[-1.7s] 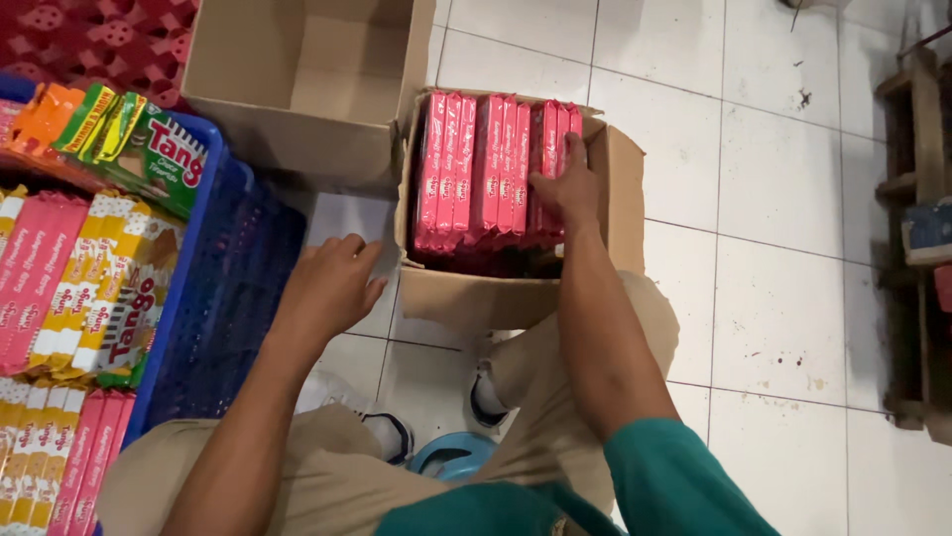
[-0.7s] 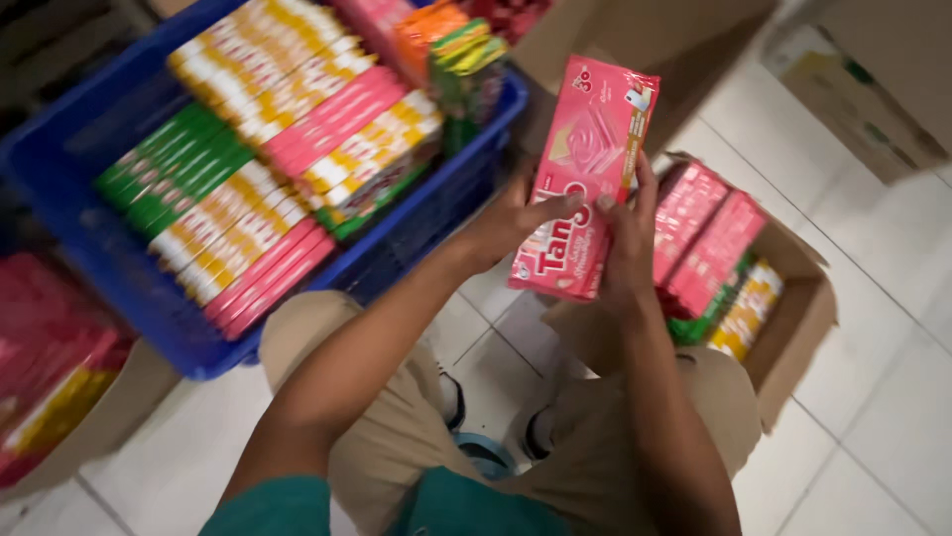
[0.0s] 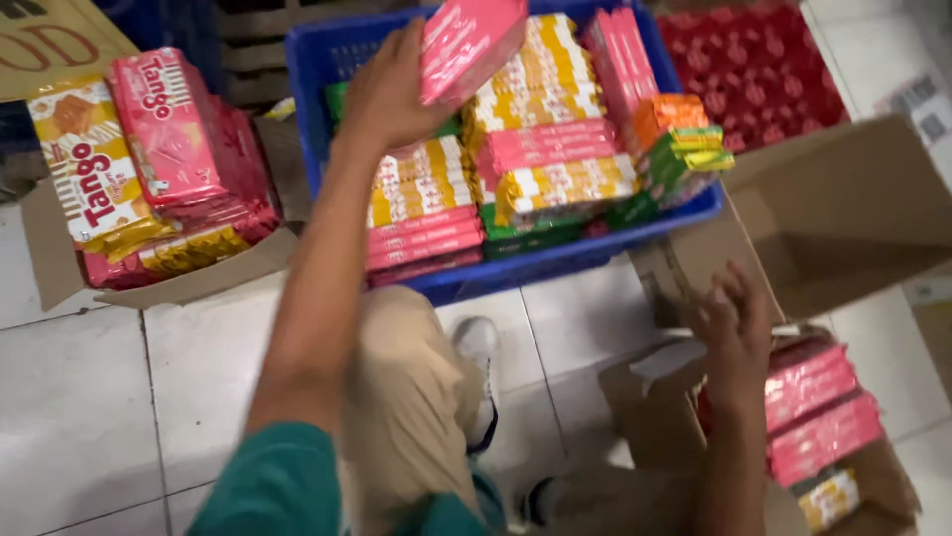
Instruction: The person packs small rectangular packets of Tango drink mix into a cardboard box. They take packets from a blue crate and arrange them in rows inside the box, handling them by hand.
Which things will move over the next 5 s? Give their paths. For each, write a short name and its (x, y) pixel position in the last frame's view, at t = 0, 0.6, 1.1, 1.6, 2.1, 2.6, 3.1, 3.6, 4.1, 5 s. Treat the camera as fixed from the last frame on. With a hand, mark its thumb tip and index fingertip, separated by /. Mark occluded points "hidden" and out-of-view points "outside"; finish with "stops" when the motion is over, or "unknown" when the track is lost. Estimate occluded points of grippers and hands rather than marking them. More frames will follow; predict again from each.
bundle of pink Tango packets: (472, 48) (397, 68) (402, 79) stops
bundle of pink Tango packets: (823, 438) (823, 438) (823, 438) (823, 438) (823, 438) (834, 448) (932, 478) (750, 327) (588, 160) (438, 255)
left hand: (463, 104)/(426, 16) (408, 99)/(404, 41) (393, 100)/(389, 42) (584, 231)/(609, 179) (715, 465)/(757, 445) (683, 447)/(707, 433) (719, 439)/(749, 419) (754, 335)/(746, 298) (556, 222)/(558, 119) (451, 306)/(462, 243)
right hand: (720, 296)/(733, 268) (666, 307)/(672, 286) (665, 310)/(673, 285) (762, 406)/(775, 367) (838, 455)/(877, 443) (797, 424)/(859, 428) (929, 461)/outside (772, 347)/(818, 303) (774, 312)/(759, 269) (706, 313)/(698, 297)

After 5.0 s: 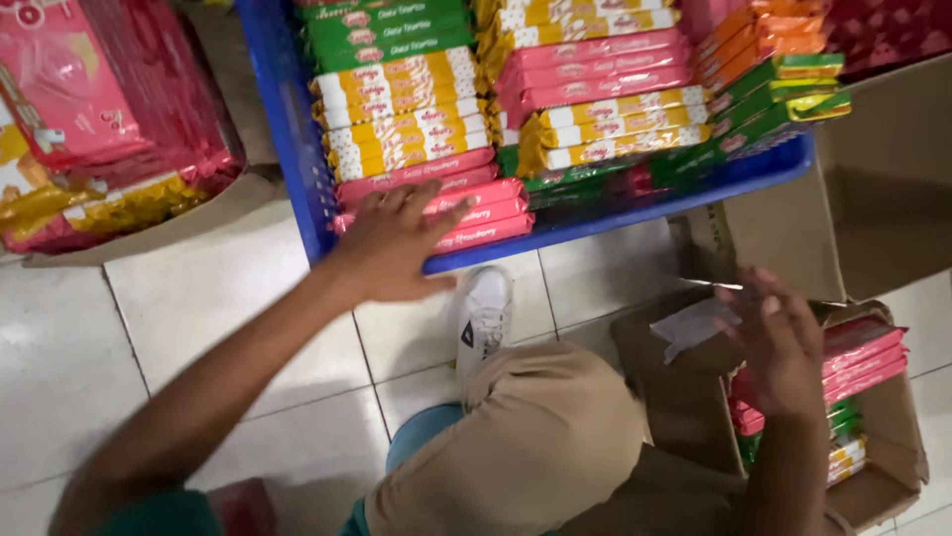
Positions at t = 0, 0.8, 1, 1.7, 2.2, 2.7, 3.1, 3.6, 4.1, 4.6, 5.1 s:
bundle of pink Tango packets: (855, 345) (855, 345) (855, 345) (845, 373) (928, 401) (848, 285) (765, 137) (668, 168) (631, 139) (426, 97) (419, 156)
left hand: (456, 285)/(469, 203) (481, 281)/(491, 238) (615, 287)/(631, 246) (719, 393)/(739, 371) (780, 372)/(798, 344) (813, 347)/(829, 262) (701, 208)/(748, 82) (638, 213)/(682, 124) (637, 201)/(648, 88) (411, 173)/(417, 74) (427, 206)/(412, 137)
right hand: (769, 304)/(758, 278) outside outside (819, 350)/(888, 355) (938, 409)/outside (914, 387)/outside outside (946, 272)/outside (905, 262)/(939, 228) (843, 255)/(869, 223) (737, 231)/(767, 190)

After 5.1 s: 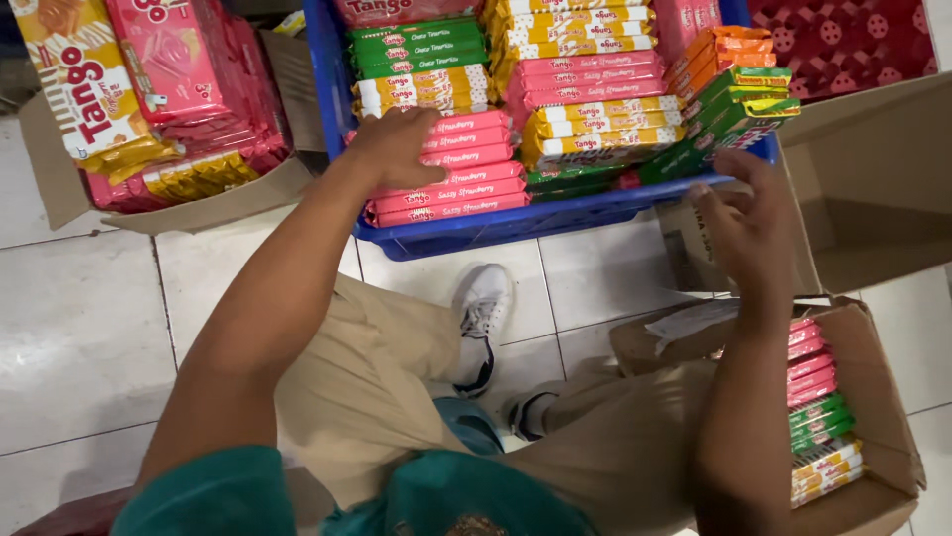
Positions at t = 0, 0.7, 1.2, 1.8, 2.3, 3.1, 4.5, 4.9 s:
bundle of pink Tango packets: (800, 341) (800, 341) (800, 341) (800, 341) (776, 339) (864, 361) (434, 60) (426, 88)
left hand: (443, 176)/(434, 123) (477, 189)/(479, 140) (674, 317)/(702, 289) (681, 361)/(705, 352) (698, 362)/(715, 350) (755, 326)/(784, 295) (419, 92)/(437, 14) (415, 122)/(427, 57)
right hand: (699, 188)/(721, 153) (685, 195)/(707, 157) (846, 289)/(865, 255) (820, 366)/(828, 356) (753, 326)/(798, 333) (901, 357)/outside (703, 156)/(721, 118) (655, 154)/(673, 117)

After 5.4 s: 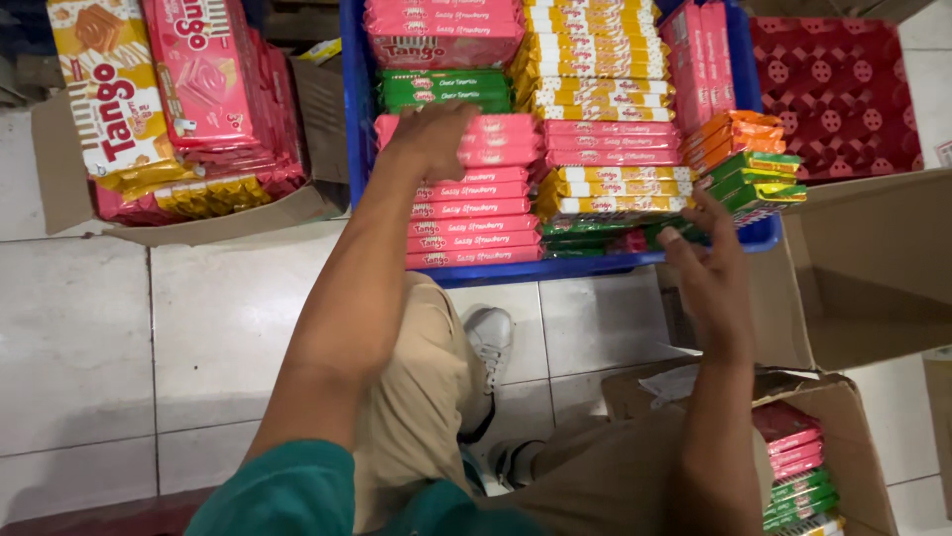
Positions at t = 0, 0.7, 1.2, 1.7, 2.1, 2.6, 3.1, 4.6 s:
bundle of pink Tango packets: (461, 140) (444, 150) (471, 142) stops
bundle of pink Tango packets: (791, 447) (791, 447) (791, 447) (791, 447) (792, 452) (828, 494) (938, 445) (479, 61)
left hand: (452, 173)/(475, 110) (486, 180)/(478, 131) (685, 376)/(699, 346) (717, 441)/(727, 421) (730, 444)/(738, 424) (726, 473)/(753, 454) (880, 454)/(875, 384) (460, 101)/(494, 27)
right hand: (670, 235)/(697, 190) (700, 272)/(734, 229) (869, 436)/(900, 420) (770, 445)/(800, 455) (753, 425)/(801, 433) (791, 461)/(859, 476) (917, 467)/outside (761, 262)/(781, 231)

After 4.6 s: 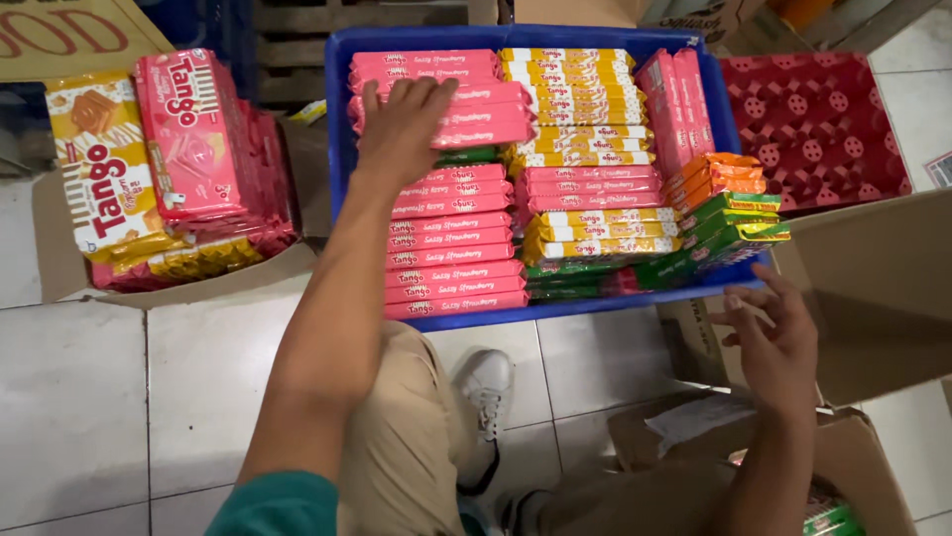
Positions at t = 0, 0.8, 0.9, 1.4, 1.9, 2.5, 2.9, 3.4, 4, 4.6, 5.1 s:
bundle of pink Tango packets: (443, 116) (425, 150) (426, 150) (434, 145) stops
bundle of green Tango packets: (830, 523) (830, 523) (830, 523) (830, 523) (830, 523) (830, 523) (807, 530) (796, 513) (927, 476) (603, 221) (390, 117)
left hand: (427, 155)/(454, 85) (477, 187)/(460, 131) (478, 186)/(459, 130) (475, 196)/(458, 141) (607, 271)/(613, 223) (702, 472)/(730, 468) (699, 473)/(723, 467) (708, 487)/(723, 469) outside (614, 276)/(567, 149) (392, 154)/(361, 55)
right hand: (736, 301)/(753, 267) (703, 309)/(714, 275) (696, 313)/(708, 280) (695, 329)/(711, 295) (832, 441)/(857, 402) outside (790, 511)/(844, 522) (806, 502)/(867, 527) outside (776, 291)/(759, 291) (588, 236)/(593, 202)

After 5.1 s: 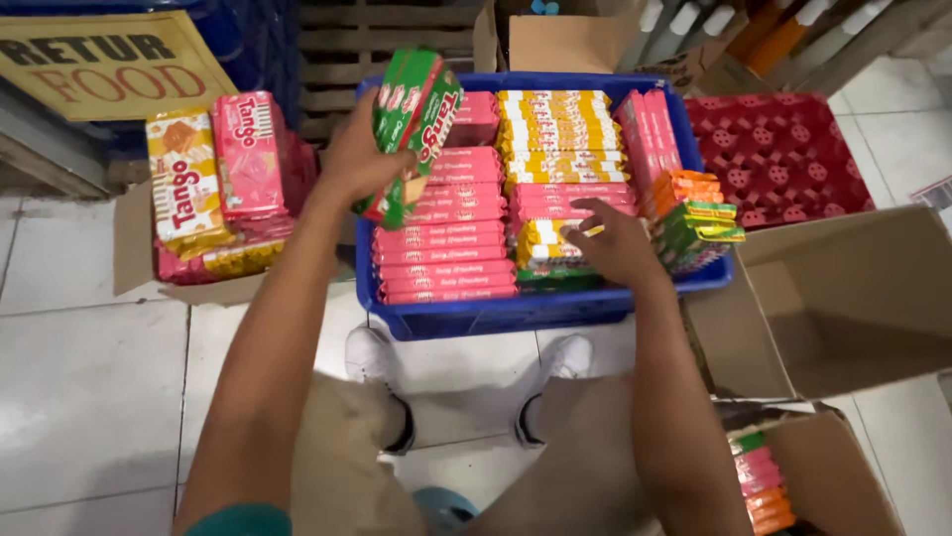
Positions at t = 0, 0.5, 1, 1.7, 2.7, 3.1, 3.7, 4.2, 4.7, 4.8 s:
bundle of pink Tango packets: (440, 243) (440, 243) (440, 243) (440, 243) (440, 243) (440, 243) (440, 243) (440, 243) (445, 222) (446, 221)
bundle of pink Tango packets: (451, 204) (451, 204) (451, 204) (451, 204) (451, 204) (442, 200) (447, 168) (439, 165) stops
bundle of pink Tango packets: (461, 165) (461, 165) (461, 165) (440, 153) (441, 134) (434, 128) stops
bundle of green Tango packets: (408, 137) (444, 83) (438, 92) stops
left hand: (407, 162)/(387, 91) (452, 114)/(450, 56) (438, 120)/(449, 39) (449, 179)/(470, 148) (447, 163)/(451, 129) (461, 212)/(479, 192) (451, 198)/(476, 163) (472, 210)/(481, 188) (460, 247)/(481, 204) (455, 246)/(482, 200)
right hand: (567, 232)/(574, 207) (555, 237)/(560, 213) (557, 214)/(563, 196) (547, 211)/(548, 187) (613, 243)/(611, 222) (569, 242)/(567, 214) (543, 239)/(544, 213) stops

